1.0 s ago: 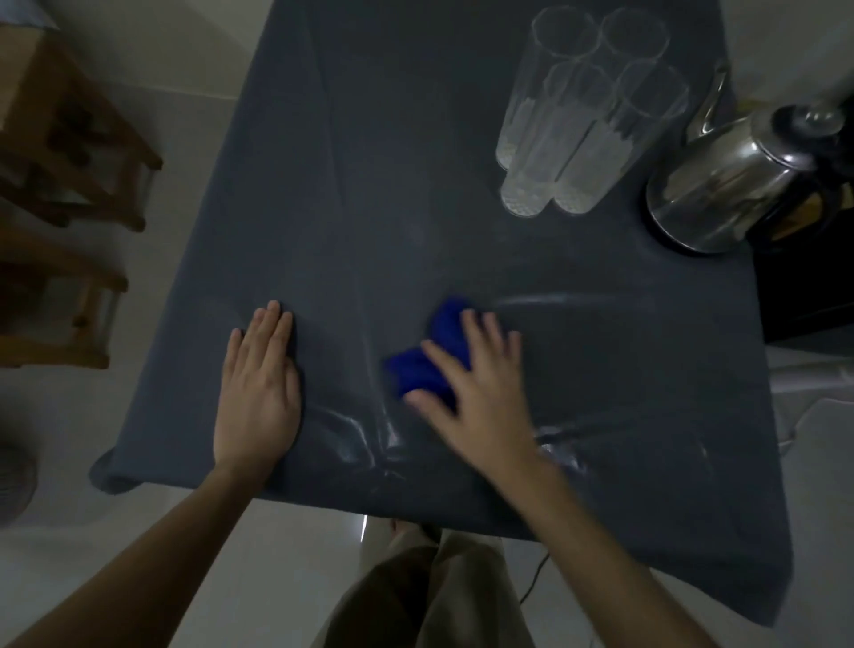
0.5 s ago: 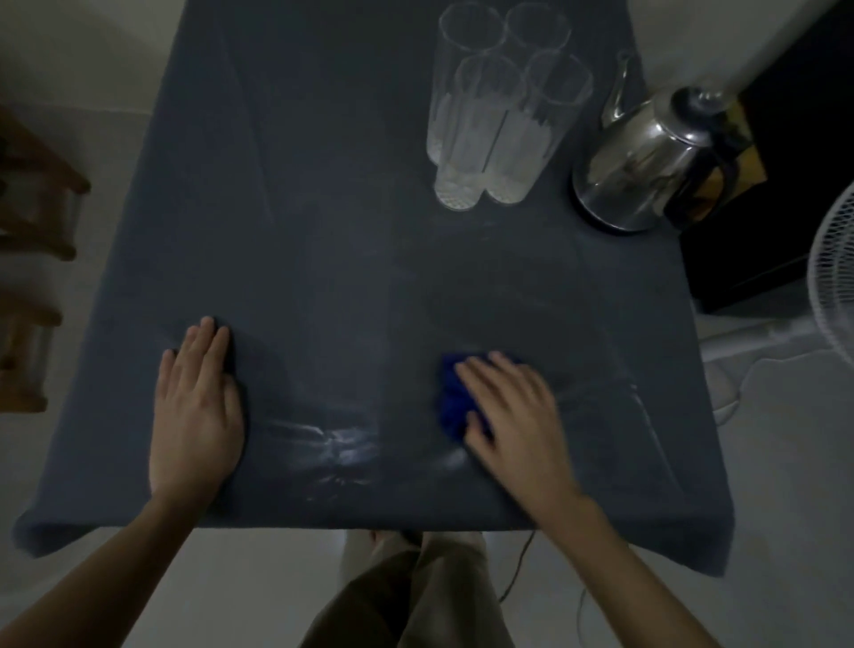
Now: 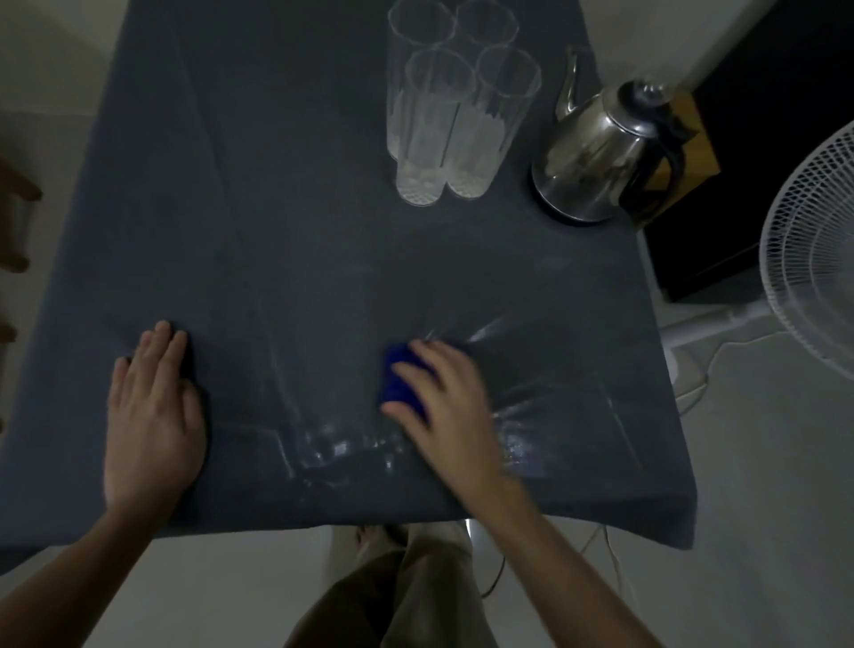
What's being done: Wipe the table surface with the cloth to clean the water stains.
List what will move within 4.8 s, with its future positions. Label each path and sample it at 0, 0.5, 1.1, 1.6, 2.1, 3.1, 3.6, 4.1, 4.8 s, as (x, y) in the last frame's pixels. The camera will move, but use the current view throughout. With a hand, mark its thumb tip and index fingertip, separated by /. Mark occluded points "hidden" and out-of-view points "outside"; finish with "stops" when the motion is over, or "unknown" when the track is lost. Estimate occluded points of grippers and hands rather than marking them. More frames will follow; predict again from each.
blue cleaning cloth: (406, 377) (462, 435) (297, 430) (569, 408) (232, 425) (244, 438) (562, 326) (226, 377) (178, 318)
right hand: (390, 400)/(404, 369) (455, 429)/(464, 432) (286, 442)/(302, 438) (561, 398)/(568, 395) (233, 430)/(249, 421) (240, 450)/(258, 444) (553, 309)/(568, 316) (226, 393)/(230, 372) (178, 326)/(178, 313)

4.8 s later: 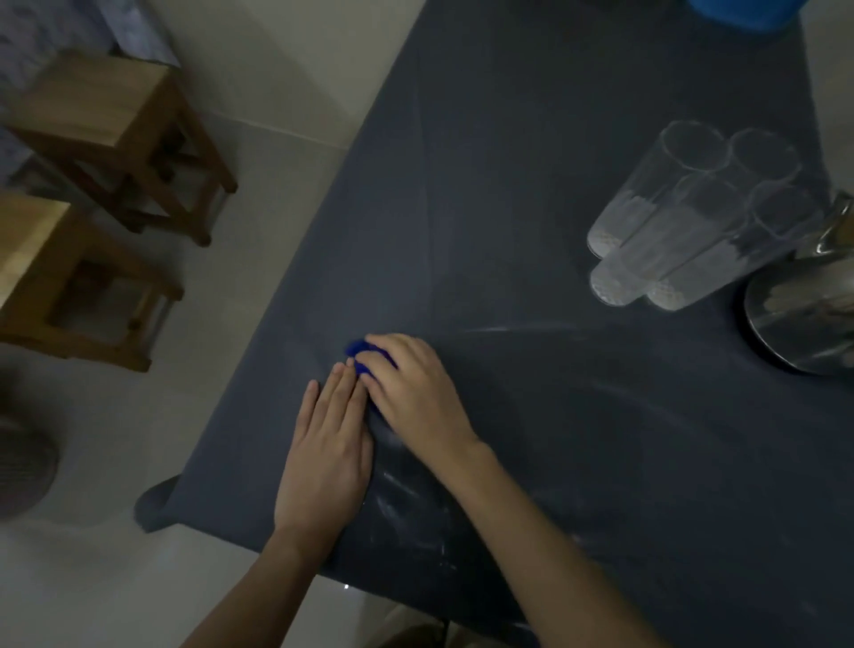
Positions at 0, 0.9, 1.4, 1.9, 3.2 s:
blue cleaning cloth: (370, 358) (485, 515) (490, 523) (675, 565) (694, 514)
left hand: (363, 424)/(361, 377) (363, 417)/(361, 372) (387, 423)/(372, 379) (484, 530)/(480, 474) (458, 445)/(446, 392)
right hand: (370, 367)/(369, 353) (485, 527)/(480, 505) (494, 540)/(493, 510) (674, 589)/(667, 558) (699, 527)/(693, 510)

